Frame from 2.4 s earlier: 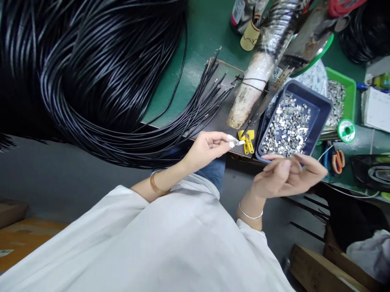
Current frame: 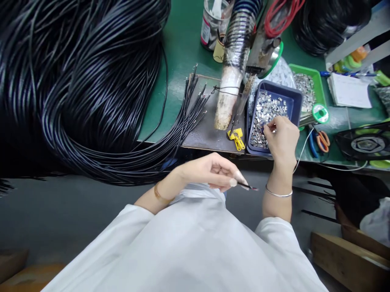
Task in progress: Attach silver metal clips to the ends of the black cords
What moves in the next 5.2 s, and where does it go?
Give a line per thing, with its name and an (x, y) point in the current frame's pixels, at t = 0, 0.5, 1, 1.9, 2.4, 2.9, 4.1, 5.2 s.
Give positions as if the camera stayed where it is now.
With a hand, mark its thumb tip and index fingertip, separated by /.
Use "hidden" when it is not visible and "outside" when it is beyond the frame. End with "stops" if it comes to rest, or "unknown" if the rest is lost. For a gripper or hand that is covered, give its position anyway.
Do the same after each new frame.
black cord: (241, 184) (214, 147) (217, 150) (222, 152) (215, 148) (215, 151) (214, 140) (215, 141)
silver metal clip: hidden (249, 142) (233, 145) (232, 148) (230, 145) (231, 148) (232, 138) (232, 138)
thin solder wire: (302, 151) (298, 155) (298, 162) (295, 162) (295, 160) (296, 161) (295, 159) (294, 157)
left hand: (239, 185)/(243, 184) (228, 147)/(227, 145) (232, 149)/(230, 149) (228, 151)/(230, 152) (232, 145)/(226, 148) (232, 151)/(229, 152) (231, 140)/(230, 139) (230, 140)/(230, 140)
right hand: (267, 127)/(268, 129) (258, 138)/(262, 143) (234, 146)/(233, 146) (234, 149)/(232, 148) (247, 148)/(245, 143) (234, 151)/(234, 149) (233, 145)/(234, 144) (232, 144)/(234, 141)

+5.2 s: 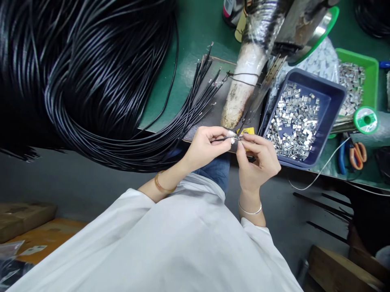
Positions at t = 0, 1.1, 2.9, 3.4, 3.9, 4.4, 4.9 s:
black cord: (218, 140) (216, 141) (217, 140) (219, 165) (185, 124) hidden hidden
black cord: hidden hidden hidden hidden hidden (185, 120) (215, 145)
silver metal clip: (239, 139) (236, 139) (240, 139) (240, 174) hidden hidden hidden
thin solder wire: (316, 178) (316, 175) (316, 176) (327, 161) (341, 146) (326, 163) (341, 153)
left hand: (236, 141)/(236, 141) (232, 142)/(235, 143) (236, 142)/(234, 143) (233, 169)/(234, 170) (187, 129)/(193, 120) (188, 122)/(189, 119) (221, 154)/(218, 144)
right hand: (239, 146)/(240, 143) (237, 147)/(238, 146) (238, 145)/(240, 146) (259, 150)/(264, 145) (295, 146)/(302, 152) (285, 130)/(289, 137) (284, 152)/(292, 159)

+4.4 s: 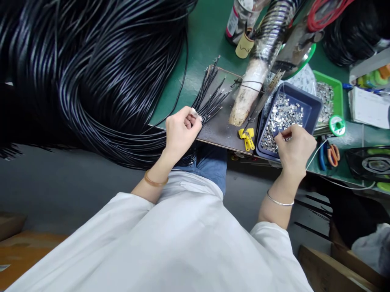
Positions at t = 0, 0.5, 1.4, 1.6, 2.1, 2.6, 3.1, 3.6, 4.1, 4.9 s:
black cord: (196, 118) (227, 138) (227, 147) (230, 149) (225, 143) (224, 137) stops
silver metal clip: hidden (273, 147) (244, 146) (243, 147) (240, 144) (243, 139) stops
thin solder wire: (312, 158) (325, 144) (309, 168) (309, 166) (307, 162) stops
left hand: (198, 120)/(200, 118) (233, 146)/(229, 138) (246, 149)/(241, 153) (241, 151)/(240, 153) (244, 145)/(238, 146) (242, 139)/(239, 142) (240, 137)/(242, 139) stops
right hand: (278, 131)/(282, 138) (282, 146)/(289, 151) (246, 148)/(245, 146) (245, 149)/(244, 149) (261, 150)/(259, 144) (245, 146)/(247, 147) (244, 144)/(246, 142) stops

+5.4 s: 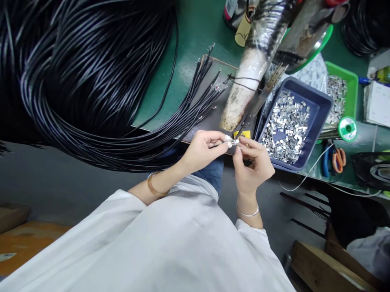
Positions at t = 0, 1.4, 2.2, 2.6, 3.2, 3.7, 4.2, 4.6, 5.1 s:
black cord: (216, 144) (219, 157) (215, 148) (217, 144) (218, 145) hidden hidden hidden hidden
black cord: hidden hidden hidden hidden hidden hidden (177, 108) (153, 184) (215, 163)
silver metal clip: (236, 142) (239, 151) (236, 148) (237, 144) (238, 145) hidden hidden hidden hidden
thin solder wire: (307, 175) (305, 178) (304, 178) (304, 179) (307, 180) (326, 160) (322, 159) (307, 180) (313, 181)
left hand: (234, 146)/(234, 147) (228, 160)/(235, 157) (233, 151)/(233, 152) (234, 147)/(235, 146) (234, 149)/(234, 149) (206, 134)/(206, 129) (181, 111)/(184, 106) (223, 194)/(226, 188) (225, 155)/(225, 154)
right hand: (236, 150)/(238, 149) (258, 150)/(254, 150) (250, 156)/(255, 152) (236, 150)/(238, 151) (239, 152)/(242, 153) (301, 176)/(312, 175) (284, 134)/(285, 135) (286, 135)/(292, 139) (268, 156)/(269, 156)

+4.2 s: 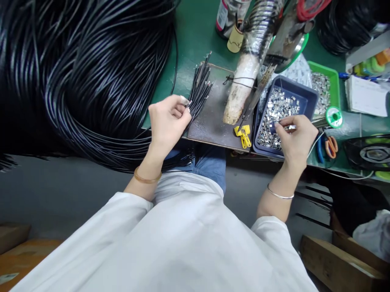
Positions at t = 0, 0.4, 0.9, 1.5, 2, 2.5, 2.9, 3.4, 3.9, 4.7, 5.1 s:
black cord: (185, 108) (170, 174) (222, 154) (224, 145) (223, 148) (219, 145) (220, 144) (222, 144) (222, 142) (220, 136) (220, 134)
silver metal clip: hidden hidden (263, 136) (241, 141) (240, 143) (238, 143) (239, 145) (238, 144) (239, 145) (237, 135) (238, 133)
thin solder wire: (314, 144) (304, 163) (307, 156) (305, 160) (305, 160) (302, 159) (302, 159) (301, 158) (302, 159) (301, 158) (301, 156)
left hand: (188, 111)/(190, 106) (233, 176)/(234, 173) (230, 145)/(230, 145) (242, 147)/(237, 147) (238, 147)/(237, 150) (239, 148)/(234, 149) (239, 149)/(235, 150) (243, 149)/(236, 151) (242, 147)/(239, 148) (238, 137)/(236, 139) (236, 136)/(237, 136)
right hand: (279, 125)/(280, 126) (281, 126)/(286, 128) (268, 141)/(269, 142) (242, 143)/(242, 142) (242, 145)/(242, 144) (242, 145)/(243, 141) (248, 143)/(247, 142) (240, 148)/(241, 143) (255, 142)/(252, 142) (239, 145)/(242, 145) (241, 141)/(242, 140)

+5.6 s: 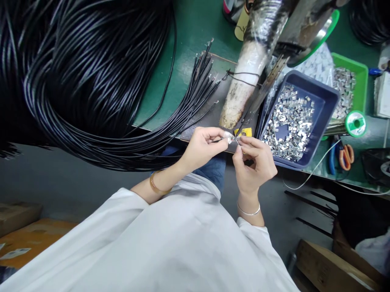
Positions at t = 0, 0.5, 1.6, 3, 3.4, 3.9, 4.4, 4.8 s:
black cord: (214, 140) (215, 139) (215, 140) (212, 144) (215, 140) (216, 142) (214, 171) hidden
silver metal clip: (236, 139) (237, 138) (238, 138) (236, 144) (237, 139) (238, 141) (228, 174) hidden
thin solder wire: (310, 174) (311, 175) (311, 173) (304, 174) (307, 174) (309, 173) (325, 154) (321, 159)
left hand: (233, 143)/(234, 143) (233, 143)/(234, 143) (235, 141)/(234, 142) (234, 146)/(232, 149) (234, 140)/(233, 143) (234, 141)/(233, 143) (222, 176)/(224, 179) (204, 117)/(207, 114)
right hand: (237, 149)/(238, 148) (238, 148)/(239, 148) (237, 148)/(239, 145) (237, 150)/(240, 150) (236, 146)/(237, 145) (235, 147)/(238, 147) (293, 166)/(276, 167) (277, 132)/(280, 135)

